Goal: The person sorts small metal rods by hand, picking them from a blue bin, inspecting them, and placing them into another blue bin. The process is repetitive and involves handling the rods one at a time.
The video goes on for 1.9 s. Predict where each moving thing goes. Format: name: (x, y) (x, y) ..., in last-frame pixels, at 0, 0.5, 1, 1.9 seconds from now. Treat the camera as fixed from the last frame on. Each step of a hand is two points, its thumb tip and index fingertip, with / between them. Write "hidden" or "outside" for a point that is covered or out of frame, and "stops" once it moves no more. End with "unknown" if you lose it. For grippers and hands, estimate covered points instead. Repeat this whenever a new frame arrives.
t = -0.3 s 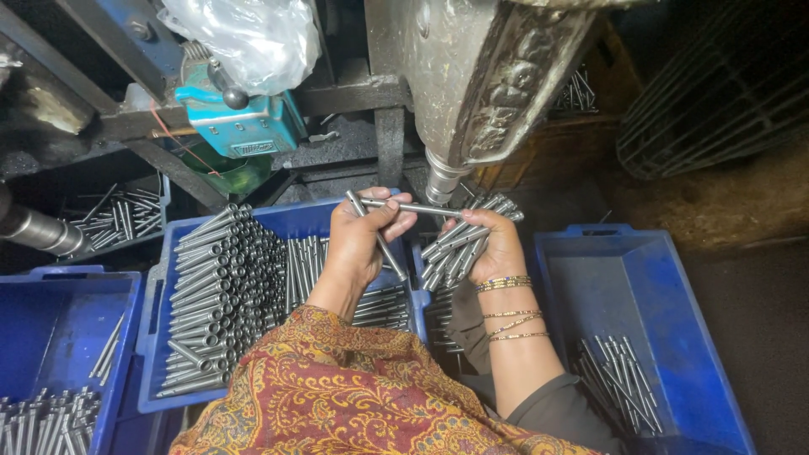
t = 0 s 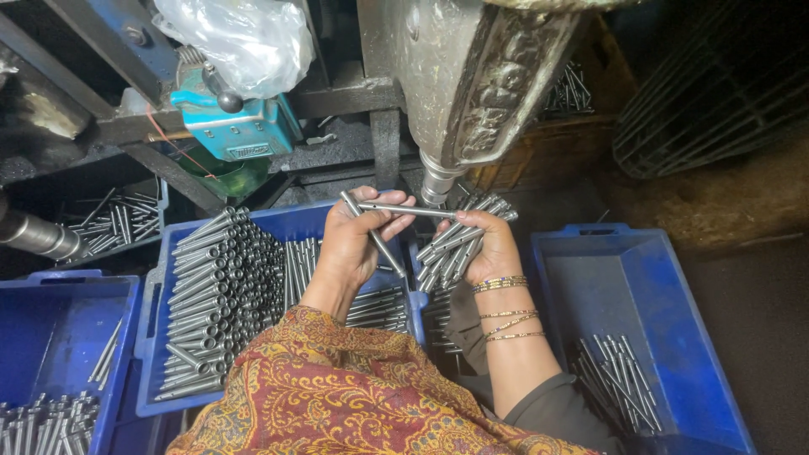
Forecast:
bunch of metal rods: (460, 243) (464, 243) (461, 242) (444, 251)
small metal rod: (373, 234) (379, 233) (376, 235) (399, 204)
right hand: (453, 216)/(461, 214) (458, 215)/(467, 212) (457, 213)/(465, 212) (442, 220)/(438, 221)

